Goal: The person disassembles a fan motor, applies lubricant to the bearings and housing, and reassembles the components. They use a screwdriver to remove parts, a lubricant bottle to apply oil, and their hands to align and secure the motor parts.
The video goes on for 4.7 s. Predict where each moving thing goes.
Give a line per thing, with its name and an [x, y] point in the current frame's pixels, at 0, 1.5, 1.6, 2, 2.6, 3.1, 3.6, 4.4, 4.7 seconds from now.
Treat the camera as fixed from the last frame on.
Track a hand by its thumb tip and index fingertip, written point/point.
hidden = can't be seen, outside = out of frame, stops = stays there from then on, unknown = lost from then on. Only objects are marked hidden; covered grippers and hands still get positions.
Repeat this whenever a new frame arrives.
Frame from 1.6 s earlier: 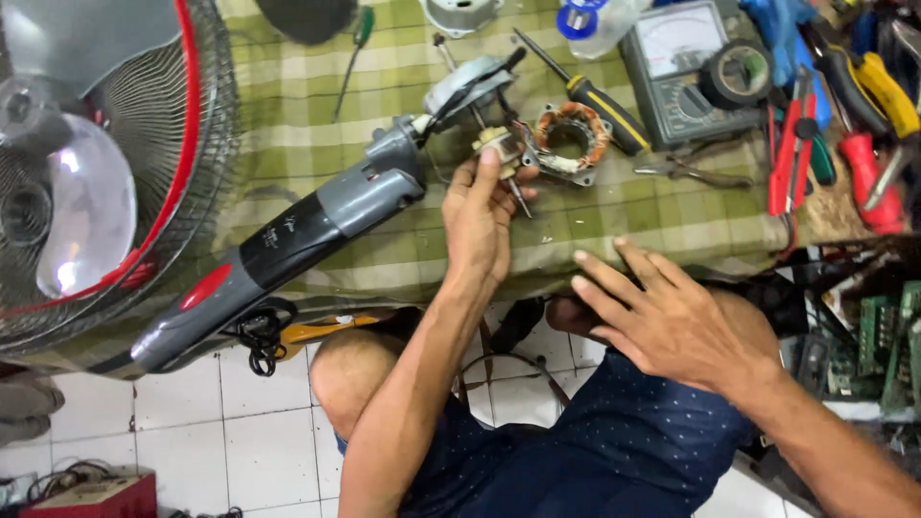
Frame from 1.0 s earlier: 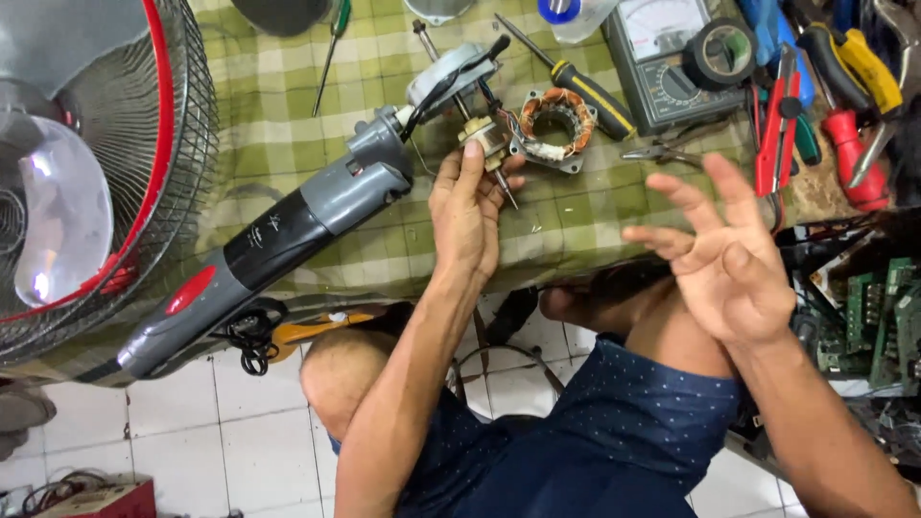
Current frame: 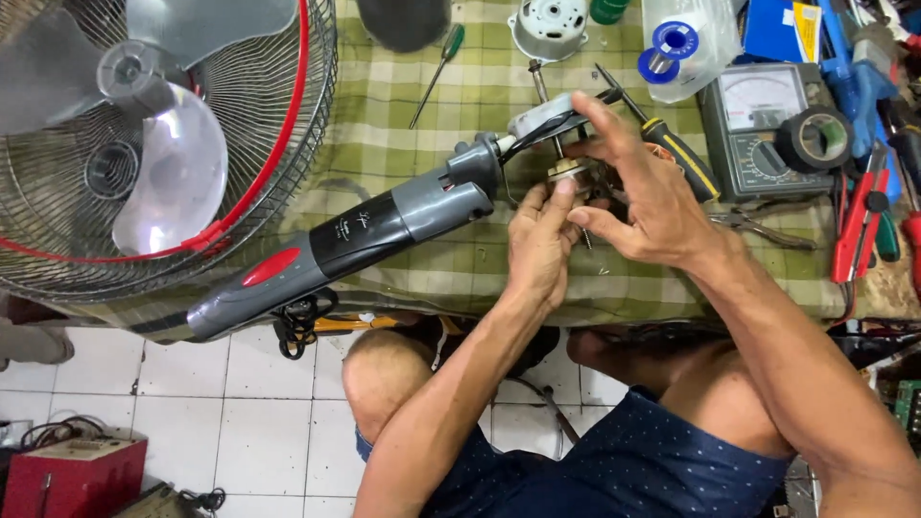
green oil bottle with red nozzle: [609, 9] hidden [704, 11] [690, 138] [649, 134] [645, 120] [638, 119] [643, 124] [649, 126]

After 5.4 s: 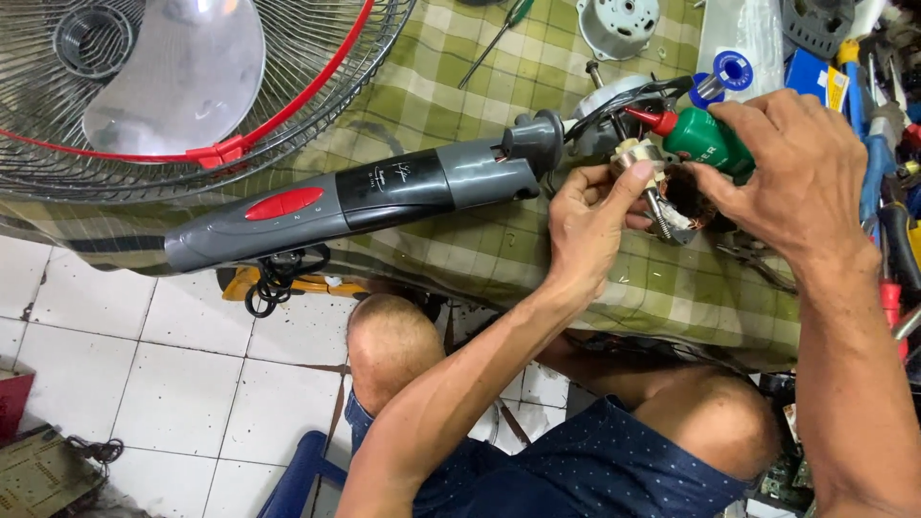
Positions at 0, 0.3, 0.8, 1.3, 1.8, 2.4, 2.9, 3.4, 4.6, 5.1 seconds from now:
green oil bottle with red nozzle: [707, 140] [706, 134] [700, 125] [713, 128] [704, 124] [703, 120] [731, 121] [718, 38] [609, 57] [777, 72]
motor rotor with steel shaft: [638, 161] [642, 157] [642, 152] [641, 152] [641, 150] [641, 150] [639, 147] [628, 146] [620, 143] [625, 151]
left hand: [642, 168]/[628, 168] [642, 161]/[632, 163] [638, 155]/[637, 159] [635, 152]/[653, 153] [633, 149]/[652, 149] [625, 149]/[649, 151] [625, 149]/[643, 150] [643, 146]/[607, 153] [628, 146]/[601, 146] [649, 156]/[602, 157]
right hand: [694, 160]/[723, 107] [698, 156]/[719, 102] [695, 153]/[711, 94] [701, 154]/[725, 97] [699, 148]/[714, 95] [697, 140]/[713, 88] [711, 143]/[747, 93] [690, 59]/[733, 28] [616, 87]/[619, 26] [796, 95]/[798, 59]

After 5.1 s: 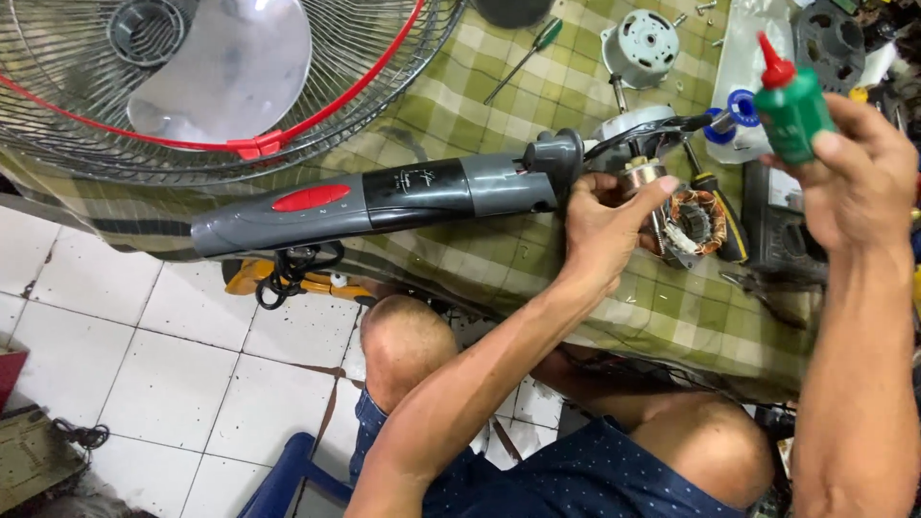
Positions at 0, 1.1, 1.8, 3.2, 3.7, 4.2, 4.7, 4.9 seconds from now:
green oil bottle with red nozzle: [793, 114] [725, 168] stops
left hand: [669, 182]/[621, 180] [667, 185]/[621, 181] [662, 184]/[620, 181] [648, 180]/[635, 180] [642, 181]/[646, 181] [644, 181]/[641, 179] [642, 179]/[647, 174] [640, 176]/[652, 177]
right hand: [810, 137]/[814, 103] [746, 188]/[747, 146] stops

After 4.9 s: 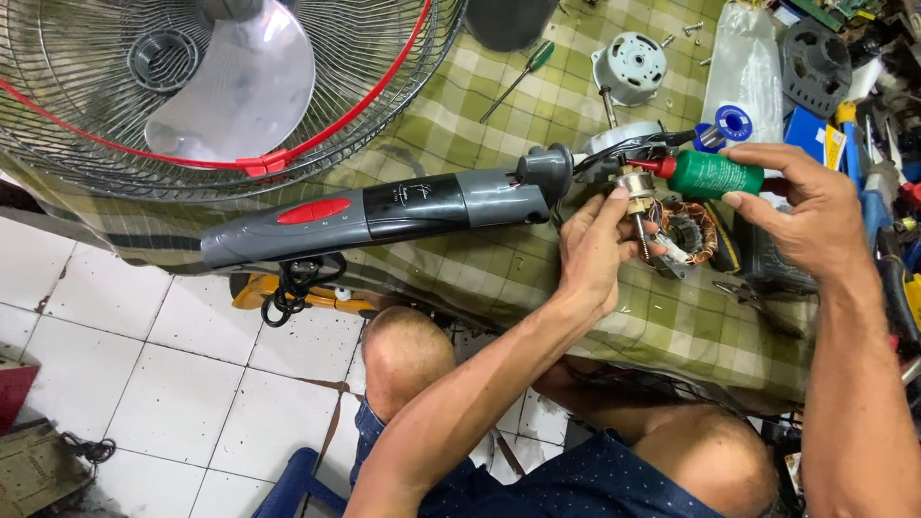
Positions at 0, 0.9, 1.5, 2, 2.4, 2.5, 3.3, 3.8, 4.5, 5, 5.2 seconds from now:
green oil bottle with red nozzle: [712, 176] [717, 173] [756, 163] [857, 7] outside [747, 12] [706, 64] stops
motor rotor with steel shaft: [636, 189] [639, 188] [636, 187] [638, 189] [638, 189] [637, 189] [646, 182] [655, 182] [664, 170] stops
gray motor housing with black wires: [625, 147] [627, 147] [628, 146] [635, 148] [635, 149] [634, 148] [636, 148] [653, 167] [646, 153] stops
left hand: [628, 189]/[640, 190] [622, 186]/[645, 191] [626, 184]/[650, 197] [631, 186]/[649, 193] [631, 187]/[651, 191] [630, 187]/[649, 192] [644, 172]/[644, 192] [630, 165]/[624, 158] [630, 141]/[605, 147] [633, 148]/[610, 135] [633, 148]/[609, 133]
right hand: [728, 199]/[732, 155] [731, 196]/[735, 151] [774, 188]/[791, 146] [854, 39]/[849, 4] [747, 17]/outside [706, 39]/outside [658, 235]/[678, 236] [678, 211]/[695, 236] [677, 181]/[710, 223] [674, 200]/[698, 235] [672, 204]/[698, 248]

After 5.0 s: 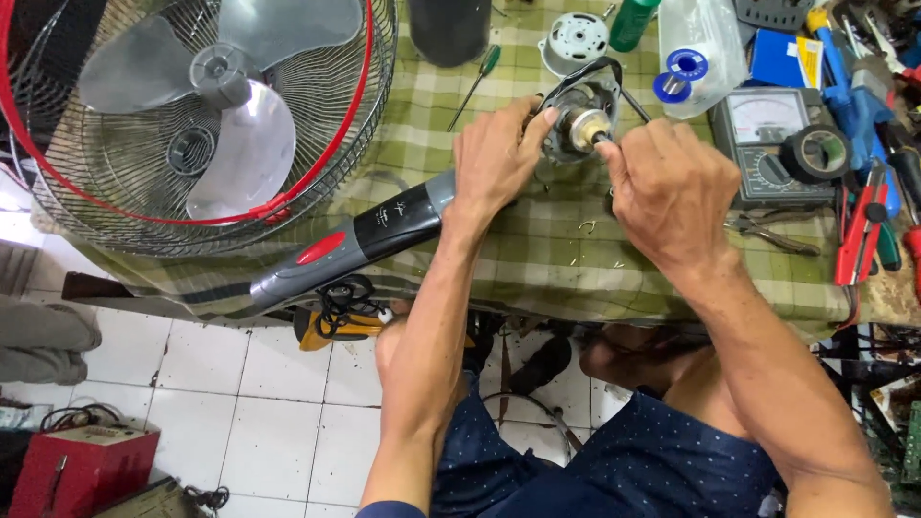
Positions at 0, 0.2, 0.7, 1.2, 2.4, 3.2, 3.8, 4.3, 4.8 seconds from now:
green oil bottle with red nozzle: [633, 20] [633, 20] [633, 20] [633, 20] [633, 20] [633, 20] [633, 20] [596, 5] outside
right hand: [599, 148]/[638, 173] [600, 152]/[641, 185] [600, 163]/[643, 189] [601, 160]/[638, 179] [592, 158]/[634, 178] [651, 153]/[676, 147] [634, 55]/outside [593, 36]/[629, 7] [608, 3]/outside

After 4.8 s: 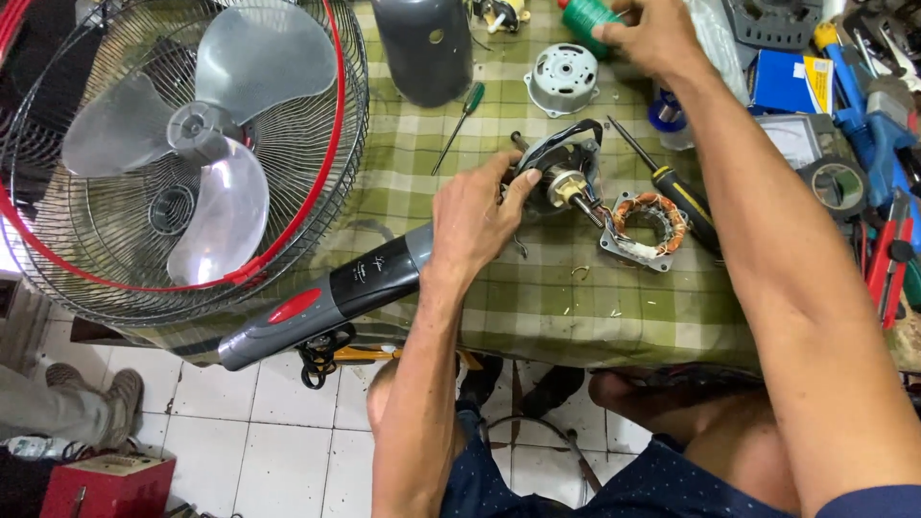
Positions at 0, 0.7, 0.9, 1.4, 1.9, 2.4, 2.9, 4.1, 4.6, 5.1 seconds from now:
green oil bottle with red nozzle: [591, 23] [759, 103] [758, 135] [741, 160] [729, 171] [731, 175] [762, 169] [668, 201] [673, 191] [674, 187]
round silver motor end cap: [563, 78] [563, 78] [563, 78] [563, 78] [563, 78] [572, 78] [604, 6] [561, 151] stops
left hand: [533, 175]/[519, 156] [545, 187]/[533, 150] [546, 188]/[534, 150] [547, 190]/[536, 149] [548, 136]/[529, 120] [579, 120]/[559, 63] [604, 33]/outside [505, 179]/[548, 108] [519, 188]/[559, 109] [519, 182]/[543, 109]
right hand: [597, 31]/[613, 17] [780, 131]/[776, 104] [778, 169]/[777, 140] [733, 195]/[745, 159] [720, 203]/[732, 165] [724, 207]/[739, 165] [753, 203]/[772, 154] [672, 243]/[672, 171] [682, 232]/[678, 144] [687, 230]/[683, 141]

